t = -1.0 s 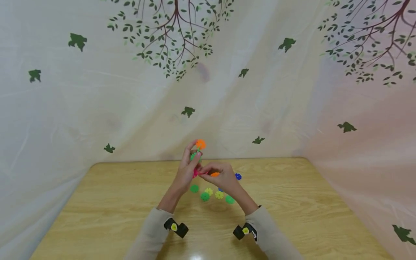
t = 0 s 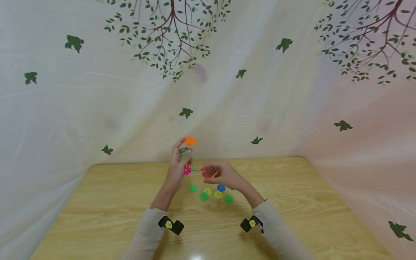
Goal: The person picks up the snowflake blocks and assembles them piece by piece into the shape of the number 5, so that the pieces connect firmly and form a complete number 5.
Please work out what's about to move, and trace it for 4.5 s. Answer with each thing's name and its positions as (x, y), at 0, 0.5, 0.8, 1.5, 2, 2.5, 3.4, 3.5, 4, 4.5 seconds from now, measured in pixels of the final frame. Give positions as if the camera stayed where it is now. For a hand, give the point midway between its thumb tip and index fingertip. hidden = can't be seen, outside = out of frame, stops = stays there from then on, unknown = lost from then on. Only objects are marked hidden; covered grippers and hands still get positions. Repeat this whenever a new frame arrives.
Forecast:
multicolored snowflake block assembly: (186, 154) (185, 154) (187, 157) (187, 159) (188, 158) (187, 156) (187, 157) (187, 157) (190, 157) (194, 151)
pink snowflake block: (194, 170) (191, 172) (189, 174) (189, 177) (191, 175) (191, 173) (191, 173) (192, 173) (194, 174) (196, 164)
green snowflake block: (229, 199) (229, 199) (229, 199) (229, 200) (217, 175) (202, 170) (200, 175) (200, 176) (201, 174) (205, 167)
left hand: (189, 144) (188, 144) (191, 147) (192, 149) (191, 147) (190, 146) (190, 146) (190, 146) (193, 147) (202, 159)
right hand: (204, 176) (226, 195) (228, 200) (229, 199) (217, 173) (205, 169) (202, 173) (201, 174) (201, 172) (206, 166)

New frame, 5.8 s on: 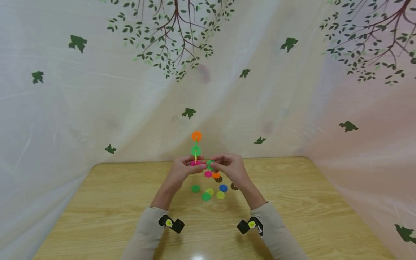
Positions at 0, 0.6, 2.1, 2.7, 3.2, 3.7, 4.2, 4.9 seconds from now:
green snowflake block: (209, 165) (208, 164) (206, 170) (205, 171) (205, 173) (202, 169) stops
yellow snowflake block: (220, 195) (220, 195) (220, 195) (220, 196) (221, 196) (219, 183) (215, 170) (210, 168)
right hand: (211, 163) (209, 163) (220, 191) (220, 196) (221, 196) (218, 182) (216, 168) (212, 169)

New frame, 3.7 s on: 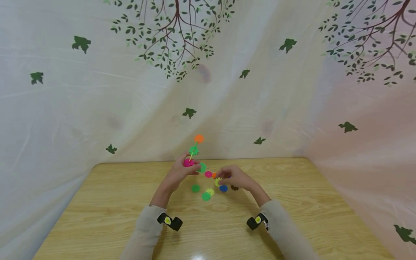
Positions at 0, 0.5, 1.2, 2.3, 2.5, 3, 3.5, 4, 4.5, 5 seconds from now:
yellow snowflake block: (218, 182) (214, 168) (210, 167) stops
light blue snowflake block: (224, 188) (224, 188) (224, 188) (224, 188) (224, 188) (224, 188) (224, 188) (223, 189) (224, 189) (220, 174)
right hand: (217, 181) (215, 167) (211, 167) (210, 167) (210, 167) (210, 167) (217, 180) (223, 188) (224, 189) (220, 171)

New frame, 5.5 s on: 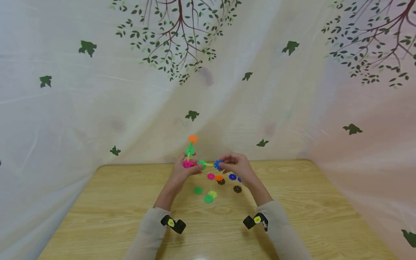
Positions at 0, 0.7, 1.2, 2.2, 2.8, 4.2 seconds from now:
multicolored snowflake block assembly: (190, 152) (189, 150) (189, 151) (190, 151) (191, 151) (205, 140)
light blue snowflake block: (218, 165) (216, 165) (216, 164) (216, 166) (215, 167) (208, 170)
right hand: (220, 163) (217, 162) (217, 162) (217, 163) (216, 165) (211, 169)

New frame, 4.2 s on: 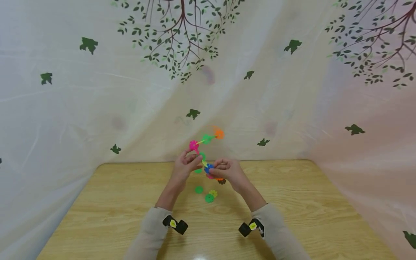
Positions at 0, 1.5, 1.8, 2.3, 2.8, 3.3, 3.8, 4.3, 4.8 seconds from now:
yellow snowflake block: (205, 164) (195, 165) (195, 166) stops
light blue snowflake block: (209, 169) (197, 171) (197, 172) (198, 172) stops
green snowflake block: (209, 198) (209, 198) (209, 198) (208, 198) (210, 198) (210, 174) (208, 173) stops
right hand: (212, 169) (207, 184) (209, 194) (208, 198) (210, 194) (211, 173) (210, 173) stops

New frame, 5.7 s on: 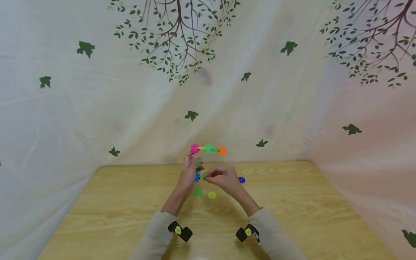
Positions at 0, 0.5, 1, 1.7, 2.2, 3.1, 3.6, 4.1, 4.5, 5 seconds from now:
multicolored snowflake block assembly: (209, 149) (210, 150) (209, 149) (212, 149) (208, 148) (204, 146) (204, 147) (204, 147) (201, 149) (199, 149)
green snowflake block: (198, 163) (199, 163) (198, 163) (199, 162) (197, 162) (192, 160) (193, 161) (192, 161) (190, 163) (187, 163)
yellow snowflake block: hidden hidden hidden (197, 170) (195, 168) (190, 167) (190, 167) (190, 168) (187, 169) (186, 169)
light blue snowflake block: (198, 177) (197, 177) (196, 176) (198, 176) (195, 175) (191, 173) (191, 173) (190, 174) (189, 177) (187, 177)
green snowflake block: (204, 176) (203, 175) (204, 175) (205, 175) (203, 173) (198, 172) stops
yellow snowflake block: (212, 195) (212, 195) (212, 195) (212, 195) (212, 195) (211, 195) (212, 195) (211, 179) (205, 171) (203, 171)
left hand: (197, 154) (198, 154) (196, 154) (198, 152) (195, 149) (191, 147) (192, 147) (193, 149) (190, 151) (188, 152)
right hand: (205, 177) (205, 176) (205, 176) (206, 175) (206, 174) (211, 196) (213, 194) (211, 177) (206, 169) (204, 169)

